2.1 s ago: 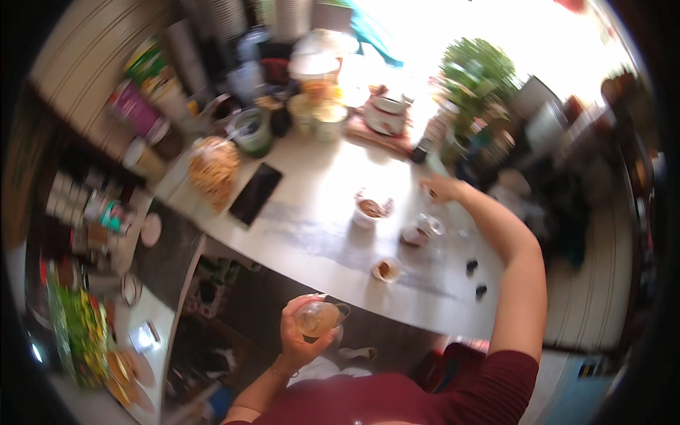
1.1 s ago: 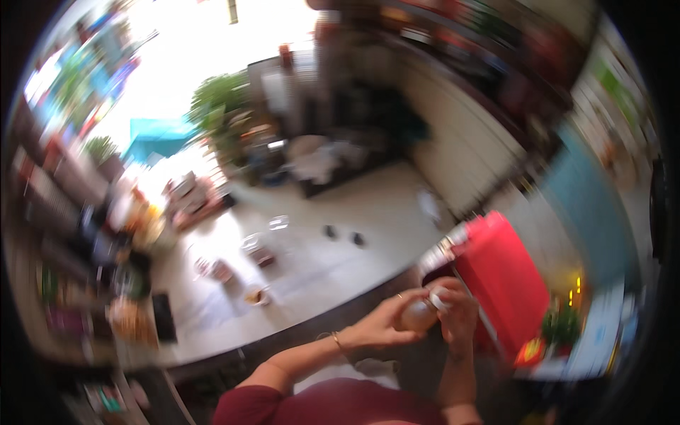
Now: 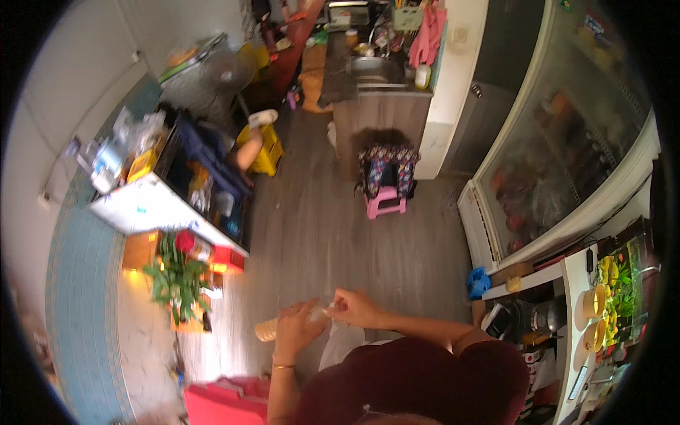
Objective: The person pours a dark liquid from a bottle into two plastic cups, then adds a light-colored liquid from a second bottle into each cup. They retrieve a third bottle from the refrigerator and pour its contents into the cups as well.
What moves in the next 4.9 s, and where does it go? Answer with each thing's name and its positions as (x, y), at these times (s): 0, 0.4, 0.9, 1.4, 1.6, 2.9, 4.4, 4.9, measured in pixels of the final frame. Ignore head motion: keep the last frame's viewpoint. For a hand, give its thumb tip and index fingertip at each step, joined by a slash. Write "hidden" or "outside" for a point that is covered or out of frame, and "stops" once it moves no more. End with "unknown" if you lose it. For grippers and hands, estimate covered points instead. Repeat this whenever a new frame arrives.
empty ribbed plastic bottle: (287, 322) (350, 129) (392, 59) (392, 59) (392, 59) hidden hidden hidden
white bottle cap: (330, 308) (378, 173) (390, 87) hidden hidden hidden hidden hidden
glass refrigerator door: (561, 143) (561, 143) (561, 143) (581, 152) (582, 177) (595, 298) (558, 174) (558, 174)
ribbed plastic bottle of brown coffee: hidden hidden hidden hidden hidden (573, 144) (426, 329) outside
left hand: (320, 327)/(314, 301) (351, 190)/(350, 157) (377, 145)/(364, 131) (403, 115)/(401, 104) (428, 111)/(431, 101) (584, 142)/(582, 141) (438, 348)/(428, 353) outside
right hand: (325, 313)/(336, 308) (379, 166)/(381, 174) (397, 92)/(393, 98) (521, 113)/(523, 115) (528, 119)/(532, 120) (506, 242)/(522, 259) (419, 299)/(428, 299) outside

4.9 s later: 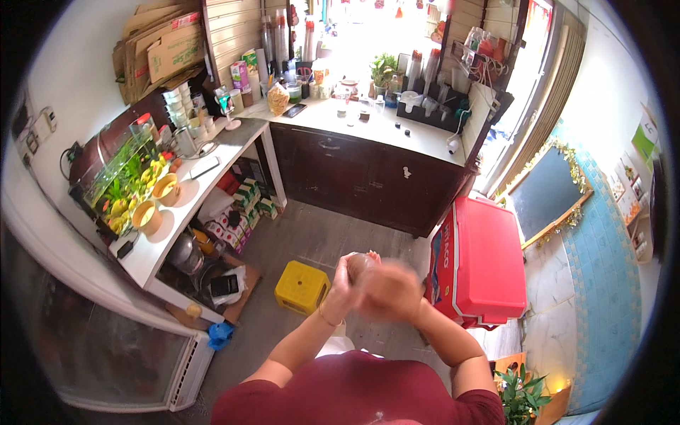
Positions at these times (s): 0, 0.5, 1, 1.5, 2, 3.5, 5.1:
ribbed plastic bottle of brown coffee: (361, 270) (354, 172) (357, 128) (338, 122) (322, 105) (324, 88) (339, 74)
white bottle cap: hidden hidden (347, 110) (341, 95) (323, 83) (330, 121) (330, 121)
small clear measuring cup with handle: (342, 114) (342, 114) (342, 114) hidden hidden (350, 107) (359, 78)
left hand: (349, 250)/(363, 250) (348, 168)/(359, 168) (348, 124)/(359, 124) (351, 123)/(339, 116) (331, 108)/(326, 101) (330, 93)/(329, 84) (335, 78)/(339, 71)
right hand: (369, 277)/(373, 262) (348, 218)/(341, 212) (373, 158)/(367, 148) (334, 101)/(344, 100) (326, 90)/(320, 88) (356, 112)/(357, 111) (364, 85)/(366, 84)

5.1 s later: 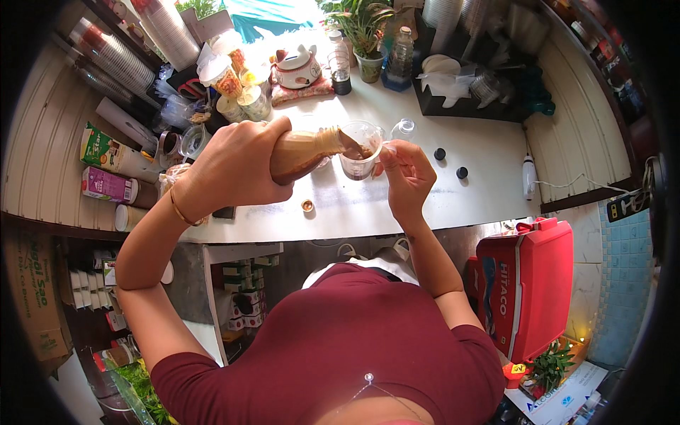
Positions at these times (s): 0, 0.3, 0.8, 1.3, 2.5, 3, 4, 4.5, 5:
ribbed plastic bottle of brown coffee: (289, 156) (290, 156) (304, 164) (282, 193) hidden hidden (250, 217) (254, 208) (263, 205)
small clear measuring cup with handle: (360, 149) (362, 149) (367, 151) (404, 141) (401, 131) (402, 127) (393, 127) (391, 166) (367, 178)
left hand: (285, 182)/(280, 141) (288, 183)/(284, 141) (325, 183)/(313, 139) (311, 193)/(285, 173) unknown
right hand: (380, 154)/(383, 149) (383, 155)/(385, 148) (393, 154)/(395, 151) (419, 135)/(421, 132) (405, 117)/(406, 113) (398, 116)/(400, 111) (388, 115)/(389, 109) (405, 171)/(405, 169) (378, 192)/(379, 188)

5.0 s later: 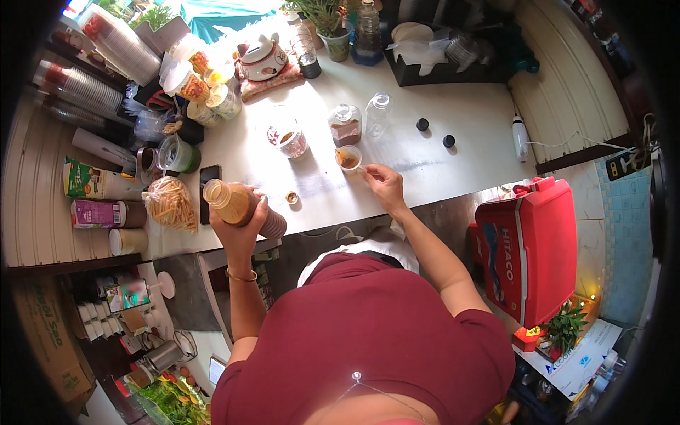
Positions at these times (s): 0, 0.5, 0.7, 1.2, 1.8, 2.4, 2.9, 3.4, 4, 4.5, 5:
ribbed plastic bottle of brown coffee: (242, 207) (264, 185) (278, 169) (294, 149) (293, 148) (293, 148) (335, 151) (286, 200) (250, 226) stops
small clear measuring cup with handle: (350, 160) (331, 147) (336, 141) (356, 131) (356, 130) (356, 132) (384, 128) (412, 105) (411, 102) (415, 94) (414, 92)
left hand: (263, 200)/(240, 185) (288, 199)/(264, 166) (289, 192)/(274, 155) (290, 175)/(276, 139) (290, 174)/(278, 137) (290, 175)/(277, 139) (355, 171)/(336, 133) (313, 197)/(284, 181) (265, 218)/(244, 210) stops
right hand: (363, 172)/(364, 168) (350, 162)/(352, 156) (357, 151)/(359, 144) (382, 134)/(380, 125) (384, 130)/(380, 121) (384, 131)/(380, 122) (411, 128)/(409, 118) (431, 104)/(432, 101) (428, 94)/(427, 91) (432, 87)/(430, 83) (426, 83)/(426, 79)

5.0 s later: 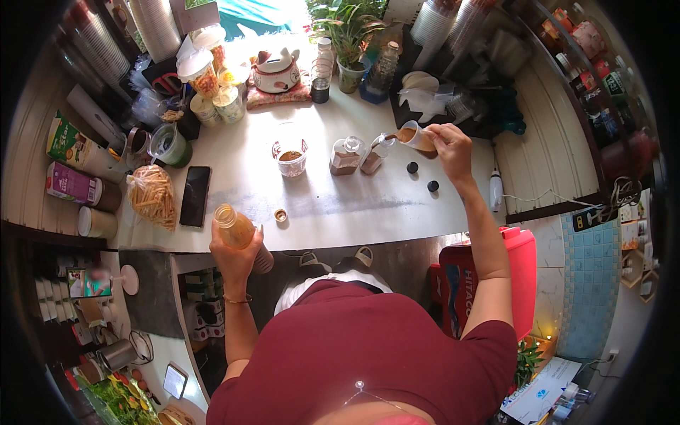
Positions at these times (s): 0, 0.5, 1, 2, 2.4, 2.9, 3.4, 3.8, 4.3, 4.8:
ribbed plastic bottle of brown coffee: (241, 235) (240, 234) (239, 234) (234, 231) (227, 181) (276, 147) (255, 157) (263, 158) (306, 185) (266, 201)
small clear measuring cup with handle: (416, 138) (415, 136) (412, 134) (400, 131) (411, 151) (360, 167) (356, 159) (358, 159) (369, 151) (290, 158)
right hand: (430, 132)/(430, 128) (426, 129)/(424, 125) (420, 126)/(418, 122) (399, 124)/(397, 124) (423, 137)/(423, 136) (386, 175)/(386, 162) (379, 168)/(379, 157) (382, 167)/(383, 155) (401, 147)/(401, 135) (313, 134)/(305, 123)

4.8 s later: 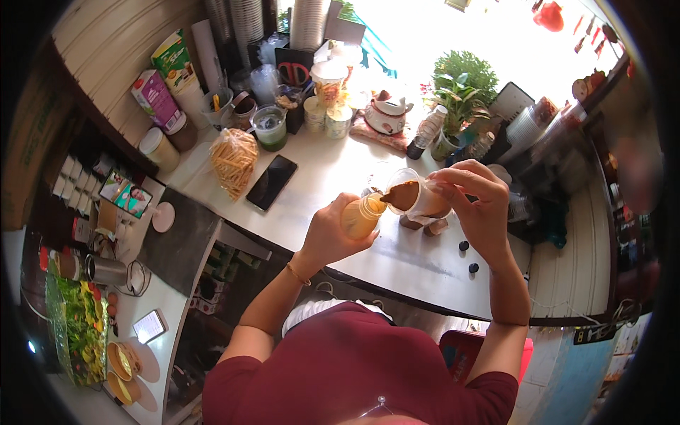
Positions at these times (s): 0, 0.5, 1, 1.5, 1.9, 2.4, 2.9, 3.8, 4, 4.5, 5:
ribbed plastic bottle of brown coffee: (357, 219) (347, 216) (361, 189) (352, 192) (392, 148) (413, 147) (417, 147) (410, 151) (412, 156) (322, 166) (308, 183)
small clear measuring cup with handle: (413, 194) (400, 190) (414, 177) (450, 177) (458, 183) (465, 187) (464, 186) (462, 182) (461, 179) (483, 205) (481, 219)
left hand: (376, 232)/(360, 203) (363, 229)/(347, 201) (382, 207)/(365, 172) (379, 203)/(361, 171) (401, 167)/(402, 124) (406, 162)/(424, 124) (405, 164)/(431, 121) (407, 172)/(421, 129) (415, 178)/(420, 135) (343, 168)/(327, 140) (324, 178)/(308, 162)
right hand: (439, 186)/(436, 175) (422, 180)/(419, 167) (448, 180)/(444, 169) (479, 189)/(478, 179) (483, 197)/(483, 189) (484, 200)/(487, 191) (482, 198)/(485, 191) (483, 194)/(483, 185) (485, 191)/(484, 182) (501, 207)/(502, 203) (492, 216)/(493, 212)

